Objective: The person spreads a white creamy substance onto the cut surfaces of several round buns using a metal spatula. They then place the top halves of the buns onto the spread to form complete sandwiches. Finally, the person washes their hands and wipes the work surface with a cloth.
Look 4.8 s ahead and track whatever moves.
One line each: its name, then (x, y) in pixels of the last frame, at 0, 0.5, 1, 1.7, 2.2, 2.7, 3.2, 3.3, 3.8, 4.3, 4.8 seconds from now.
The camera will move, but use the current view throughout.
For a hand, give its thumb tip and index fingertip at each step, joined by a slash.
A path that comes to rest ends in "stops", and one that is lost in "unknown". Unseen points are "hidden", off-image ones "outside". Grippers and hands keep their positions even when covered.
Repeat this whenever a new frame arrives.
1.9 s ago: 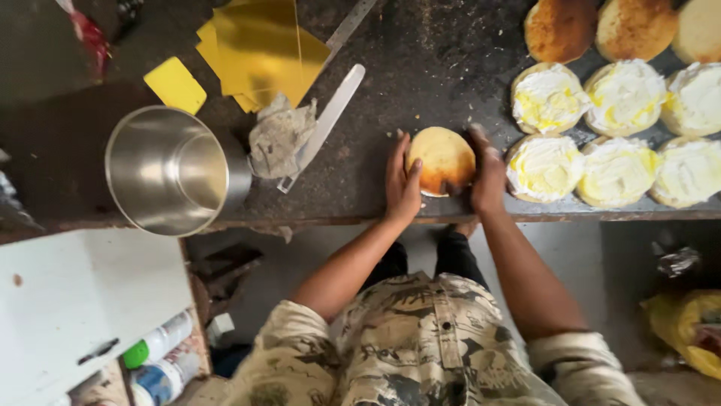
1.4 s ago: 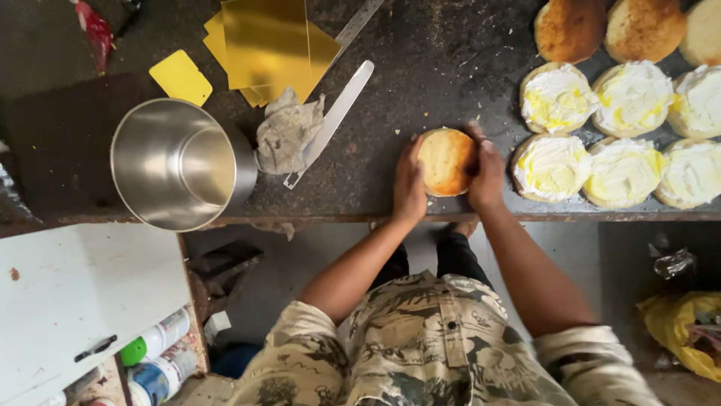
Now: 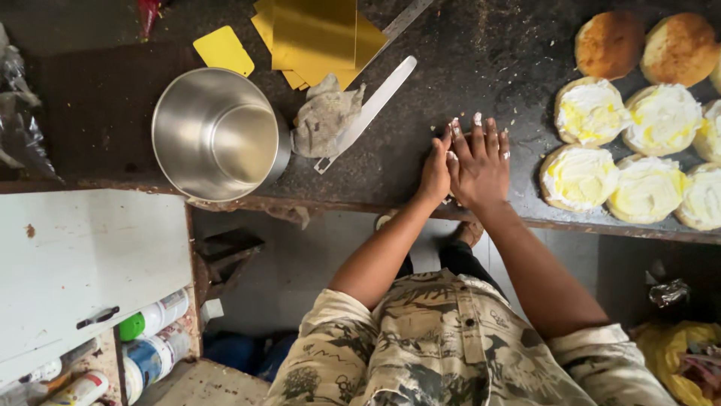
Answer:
cream-filled bun with golden top: (464, 175) (467, 169) (457, 169) (446, 172) (494, 157) (476, 178) stops
cream-covered bun slice: (590, 111) (590, 111) (590, 111) (590, 111) (590, 111) (590, 111) (569, 121) (570, 127) (614, 129) (596, 180) (632, 192)
left hand: (436, 143)/(448, 125) (457, 138)/(462, 123) (434, 165)/(431, 141) (435, 169)/(425, 142) (479, 189)/(473, 148) (544, 83)/(550, 95) (529, 80)/(548, 93) (534, 86)/(551, 97) (538, 71)/(570, 99) (554, 129)/(546, 144) (533, 62)/(515, 66)
right hand: (451, 155)/(456, 122) (516, 160)/(520, 141) (497, 170)/(498, 148) (483, 171)/(485, 151) (524, 173)/(547, 153) (650, 205)/(696, 191) (695, 202)/outside (686, 199)/(718, 174) (657, 181)/(644, 159) (575, 167)/(572, 158) (593, 180)/(606, 162)

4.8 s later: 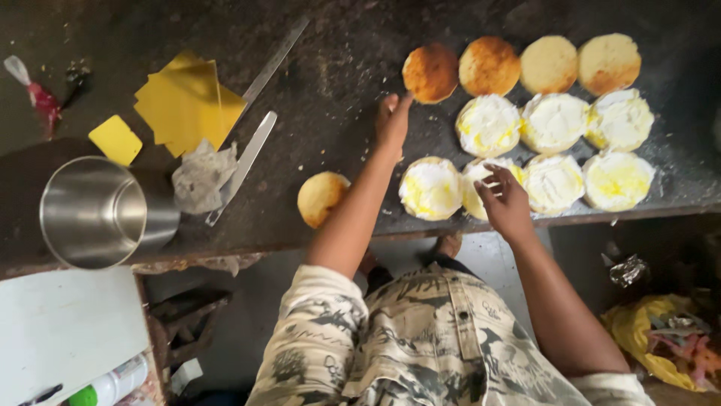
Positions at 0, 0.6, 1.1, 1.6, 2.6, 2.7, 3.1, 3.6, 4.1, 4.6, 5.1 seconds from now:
dark toasted bun top: (430, 73) (424, 94) (430, 203) (422, 187) (431, 188) (431, 184) (429, 188) (419, 191) stops
left hand: (409, 95)/(401, 98) (421, 77)/(422, 73) (430, 185)/(425, 167) (416, 152)/(429, 143) (411, 182)/(399, 160) (414, 184)/(403, 161) (409, 177)/(401, 156) (401, 187)/(392, 167) (388, 183)/(392, 164) (395, 162)/(414, 154) (405, 188)/(397, 167)
right hand: (478, 185)/(486, 167) (530, 211)/(529, 195) (454, 205)/(457, 178) (419, 192)/(428, 161) (462, 187)/(457, 167) (455, 185)/(451, 165) (464, 186)/(455, 171) (459, 183)/(451, 168) (433, 182)/(435, 158) (425, 199)/(425, 176) (450, 182)/(445, 164)

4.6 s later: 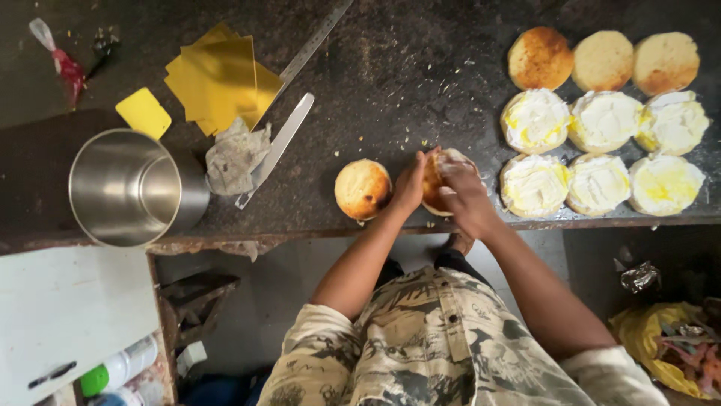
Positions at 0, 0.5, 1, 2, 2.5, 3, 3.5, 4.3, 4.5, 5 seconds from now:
dark toasted bun top: (446, 180) (444, 180) (445, 183) (436, 179) (425, 170) (327, 115) (348, 151) stops
cream-covered bun slice: (536, 121) (536, 121) (536, 121) (536, 121) (536, 121) (536, 121) (536, 121) (546, 151) (568, 204) (541, 243)
left hand: (420, 153)/(438, 147) (429, 181)/(421, 159) (430, 185)/(415, 162) (419, 179)/(415, 157) (418, 183)/(427, 176) (370, 133)/(356, 115) (456, 132)/(455, 126) (454, 106)/(493, 112) (451, 134)/(499, 143) (481, 173)/(475, 178)
right hand: (449, 194)/(451, 170) (476, 178)/(471, 159) (473, 180)/(477, 161) (427, 190)/(432, 155) (470, 172)/(460, 161) (413, 107)/(398, 107) (545, 157)/(556, 142) (606, 200)/(608, 181) (576, 182)/(552, 170) (524, 194)/(522, 184)

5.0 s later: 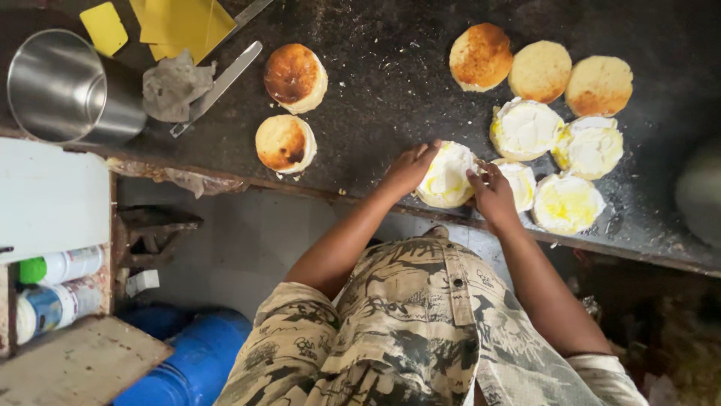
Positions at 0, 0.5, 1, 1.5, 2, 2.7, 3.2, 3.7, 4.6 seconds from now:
cream-covered bun slice: (447, 174) (444, 120) (444, 120) (444, 120) hidden hidden hidden hidden hidden
orange-brown toasted bun top: (481, 56) (481, 56) (479, 42) (447, 46) (444, 180) (462, 163) (464, 166) (462, 150) (444, 137)
left hand: (436, 144)/(432, 152) (432, 130)/(422, 120) (471, 23)/(471, 34) (429, 45)/(443, 47) (438, 165)/(444, 157) (423, 145)/(429, 133) (465, 142)/(470, 129) (442, 147)/(444, 125) (428, 139)/(431, 120)
right hand: (470, 171)/(472, 164) (479, 182)/(504, 169) (526, 192)/(547, 176) (517, 185)/(523, 171) (459, 178)/(469, 156) (427, 162)/(440, 132) (484, 200)/(498, 186) (472, 176)/(482, 160) (466, 157)/(472, 139)

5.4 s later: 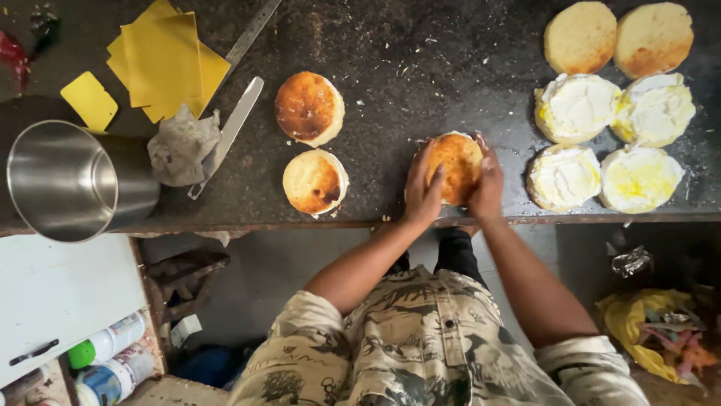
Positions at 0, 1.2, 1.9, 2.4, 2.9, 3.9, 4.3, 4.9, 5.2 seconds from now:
orange-brown toasted bun top: (455, 168) (450, 167) (460, 166) (450, 162) (450, 169) (437, 177) (371, 155) (338, 172) (338, 172)
left hand: (438, 161)/(432, 137) (436, 154)/(431, 132) (439, 150)/(434, 128) (435, 154)/(426, 131) (429, 155)/(419, 131) (421, 174)/(405, 152) (376, 184)/(376, 169) (429, 170)/(442, 161) (544, 93)/(554, 97)
right hand: (492, 166)/(489, 142) (481, 159)/(481, 138) (485, 154)/(481, 137) (468, 156)/(472, 135) (478, 155)/(477, 136) (475, 163)/(471, 143) (427, 123)/(416, 110) (504, 133)/(512, 110) (641, 173)/(680, 158)

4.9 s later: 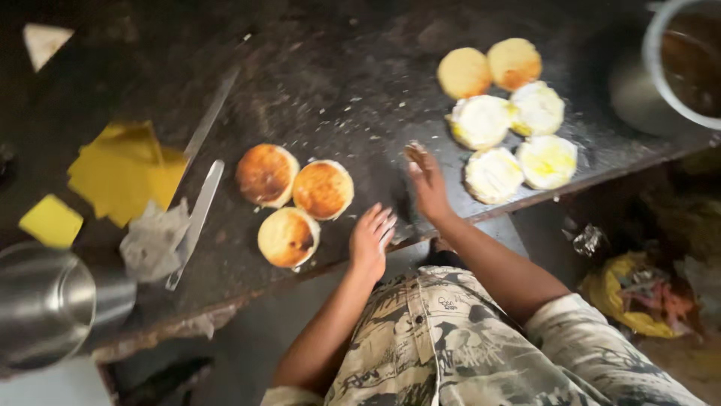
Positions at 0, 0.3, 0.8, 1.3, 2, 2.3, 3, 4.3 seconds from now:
cream-covered bun slice: (481, 121) (481, 121) (431, 153) (444, 219) (461, 236) (471, 229) (471, 229) hidden
pale golden bun top: (464, 73) (464, 73) (464, 73) (464, 73) (464, 73) (464, 73) (409, 109) (448, 202)
left hand: (370, 217)/(380, 206) (442, 129)/(452, 130) (405, 135)/(427, 130) (407, 183)/(430, 187) (431, 211)/(423, 204) (426, 136)/(419, 140) (409, 111)/(400, 99) (410, 186)/(417, 172)
right hand: (418, 169)/(418, 150) (530, 171)/(552, 152) (553, 181)/(561, 162) (470, 177)/(452, 182) (487, 192)/(498, 179) (526, 180)/(544, 159) (544, 186)/(546, 165) (425, 223)/(424, 196)

